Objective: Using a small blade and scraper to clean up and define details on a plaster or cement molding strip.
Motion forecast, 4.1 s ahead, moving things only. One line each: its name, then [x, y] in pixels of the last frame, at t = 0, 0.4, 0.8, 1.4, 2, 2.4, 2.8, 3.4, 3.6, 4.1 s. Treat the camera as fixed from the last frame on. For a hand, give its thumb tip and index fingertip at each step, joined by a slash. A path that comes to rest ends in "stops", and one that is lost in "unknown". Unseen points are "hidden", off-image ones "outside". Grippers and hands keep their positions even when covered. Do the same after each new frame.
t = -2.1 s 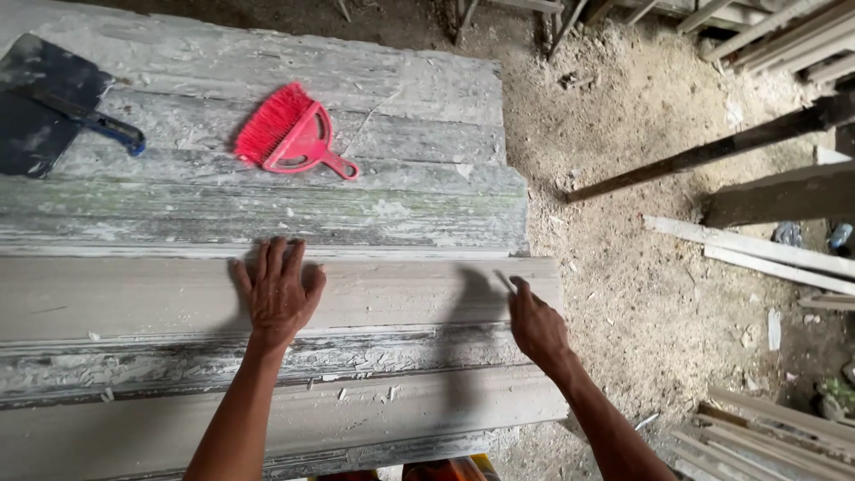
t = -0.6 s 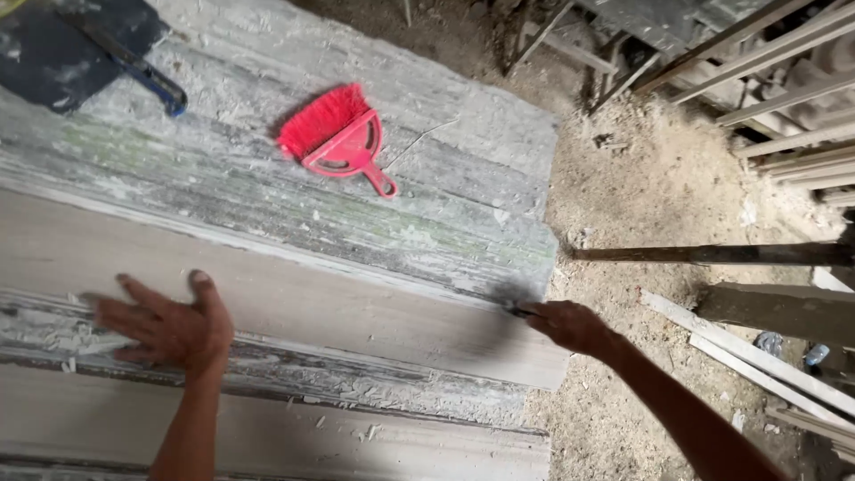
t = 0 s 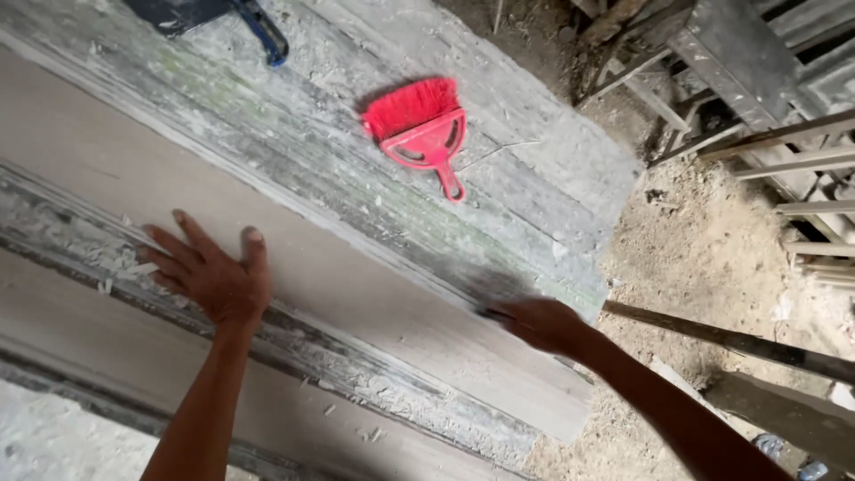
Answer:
small scraper knife with a worn red handle: [505, 318] [391, 239] [414, 240] [358, 207] [213, 121] [252, 148] [40, 36] outside outside outside
left hand: [251, 224]/[174, 206] [250, 225]/[175, 209] [242, 212]/[161, 196] [244, 208]/[159, 189] [242, 209]/[161, 193] [199, 196]/[106, 176] [67, 185]/[10, 147] outside outside outside
right hand: [513, 325]/[499, 311] [405, 256]/[396, 243] [439, 274]/[423, 262] [351, 208]/[344, 202] [257, 154]/[259, 144] [230, 140]/[227, 133] [10, 30]/[41, 31] outside outside outside

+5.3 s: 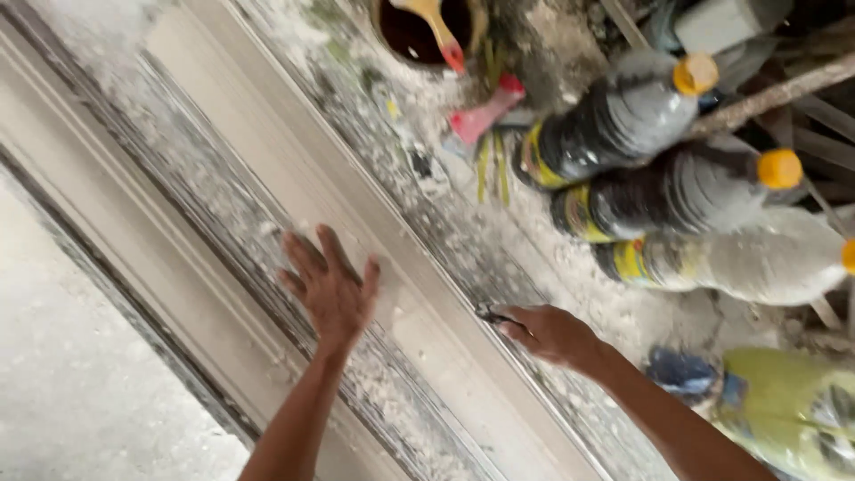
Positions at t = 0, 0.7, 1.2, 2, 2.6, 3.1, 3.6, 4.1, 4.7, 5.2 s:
small scraper knife with a worn red handle: [508, 322] [392, 180] [296, 70] [328, 78] [302, 4] outside [283, 27] [361, 141] [323, 94] outside
left hand: [374, 254]/[315, 223] [242, 119]/[195, 84] [184, 34]/outside [195, 33]/[148, 1] [189, 26]/outside [176, 34]/outside [202, 86]/[164, 47] [168, 40]/outside [160, 31]/[171, 4] [139, 1]/outside
right hand: [489, 305]/[479, 284] [375, 175]/[381, 171] [276, 63]/[292, 70] [321, 94]/[321, 77] [294, 3]/[309, 7] outside [276, 28]/[295, 18] [340, 132]/[352, 139] [302, 79]/[316, 99] outside

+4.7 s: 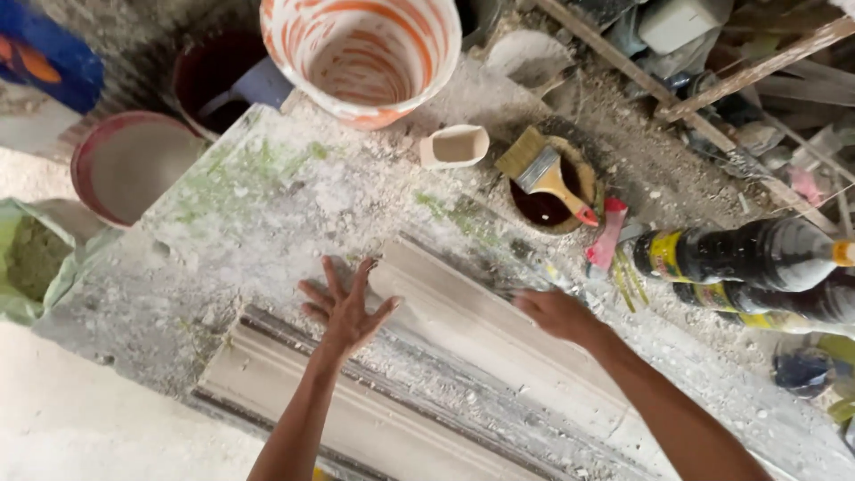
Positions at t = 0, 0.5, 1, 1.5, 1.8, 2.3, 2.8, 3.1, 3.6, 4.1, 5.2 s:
small scraper knife with a worn red handle: [521, 299] [409, 268] [453, 365] [429, 352] [406, 336] [427, 349] [373, 322] [455, 350] [454, 349] [438, 327] [374, 320]
left hand: [398, 305]/[370, 266] [376, 291]/[356, 258] [357, 272]/[333, 249] [355, 273]/[336, 246] [357, 272]/[336, 245] [359, 271]/[338, 245] [361, 276]/[341, 250] [357, 275]/[334, 248] [355, 272]/[330, 243] [327, 261]/[306, 234] [313, 262]/[306, 236]
right hand: [510, 300]/[504, 295] [406, 271]/[403, 261] [444, 369]/[437, 354] [415, 355]/[413, 345] [402, 342]/[401, 339] [406, 347]/[404, 343] [376, 338]/[379, 334] [449, 361]/[455, 360] [441, 346]/[446, 345] [401, 311]/[407, 311] [340, 307]/[347, 300]

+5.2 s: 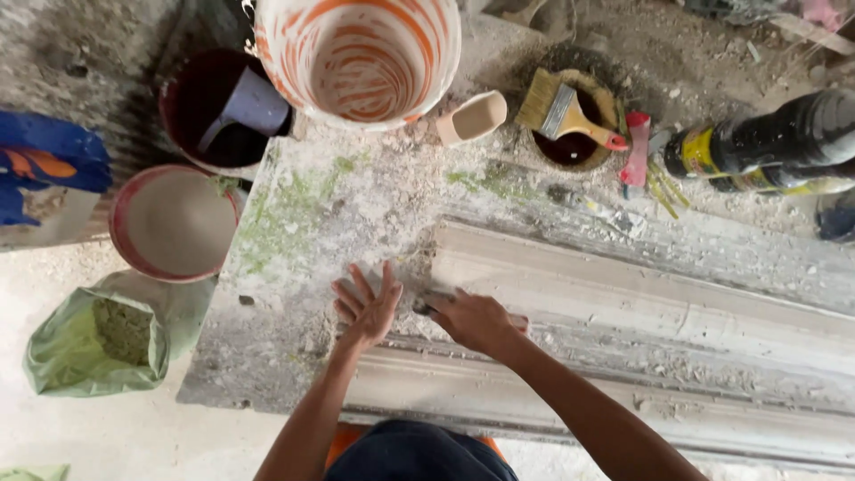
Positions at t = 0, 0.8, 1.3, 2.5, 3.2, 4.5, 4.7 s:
small scraper knife with a worn red handle: [468, 314] [452, 313] [434, 334] [426, 323] [427, 315] [441, 313] [432, 315]
left hand: [399, 286]/[379, 259] [398, 284]/[400, 256] [424, 258]/[431, 240] [433, 263]/[434, 258] [433, 253]/[432, 251] [424, 260]/[427, 258] [429, 261]/[427, 260]
right hand: [437, 316]/[436, 303] [439, 315]/[434, 299] [431, 290]/[434, 298] [436, 276]/[438, 287] [434, 272]/[437, 280] stops

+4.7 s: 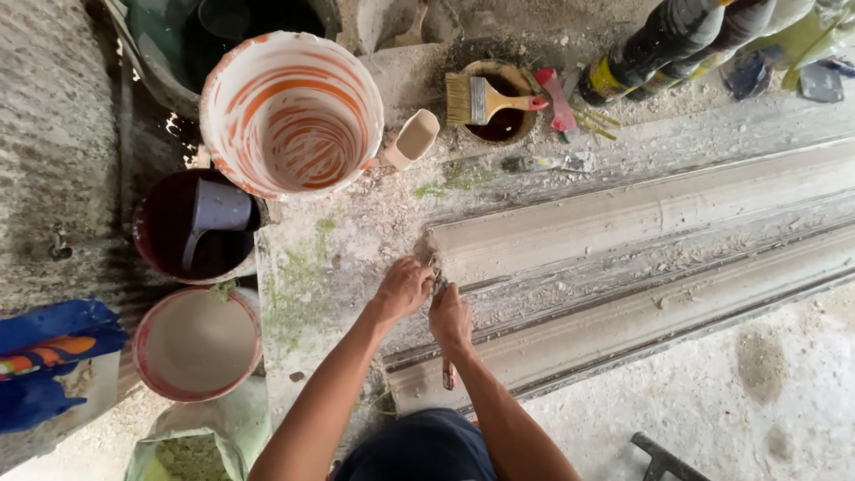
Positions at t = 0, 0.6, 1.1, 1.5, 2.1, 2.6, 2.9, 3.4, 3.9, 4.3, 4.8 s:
small scraper knife with a worn red handle: [445, 334] [446, 327] [449, 333] [447, 333] [459, 305] [443, 326] [436, 328] [439, 322] [446, 323] [449, 327] [439, 328]
left hand: [428, 285]/[427, 285] [438, 281]/[438, 279] [447, 252]/[440, 263] [453, 255]/[447, 259] [454, 262]/[444, 263] [423, 282]/[425, 279] [420, 297]/[427, 287] [417, 297]/[429, 281] [420, 295]/[426, 283] [424, 283]/[419, 281] [425, 275]/[429, 275]

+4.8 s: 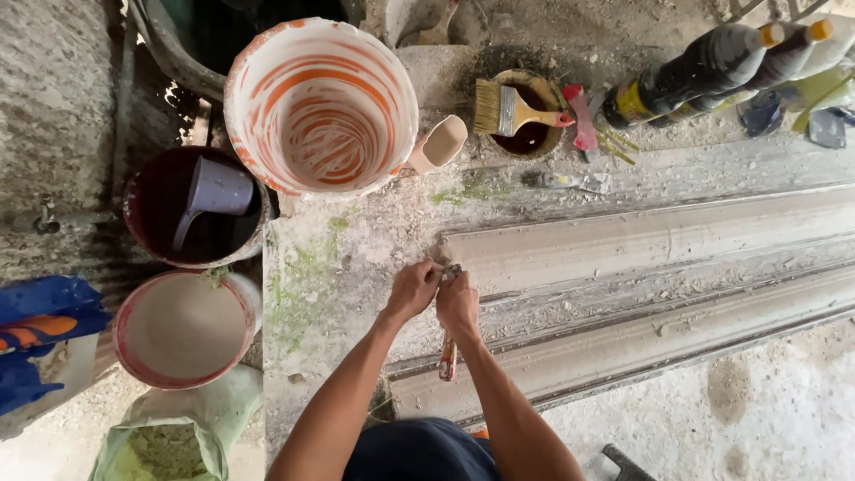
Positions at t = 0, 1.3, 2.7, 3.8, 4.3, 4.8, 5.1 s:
small scraper knife with a worn red handle: [449, 325] [473, 341] [459, 299] [450, 326] [447, 323] [466, 332] [439, 375]
left hand: [437, 269]/[440, 269] [463, 259]/[455, 269] [476, 261]/[471, 256] [444, 249]/[444, 246] [422, 284]/[423, 255] [429, 317]/[425, 257] [420, 276]/[427, 254]
right hand: [448, 274]/[451, 283] [455, 299]/[453, 305] [440, 284]/[446, 280] [434, 285]/[435, 288] [436, 285]/[438, 293] [456, 291]/[451, 296] [426, 374]/[436, 351]

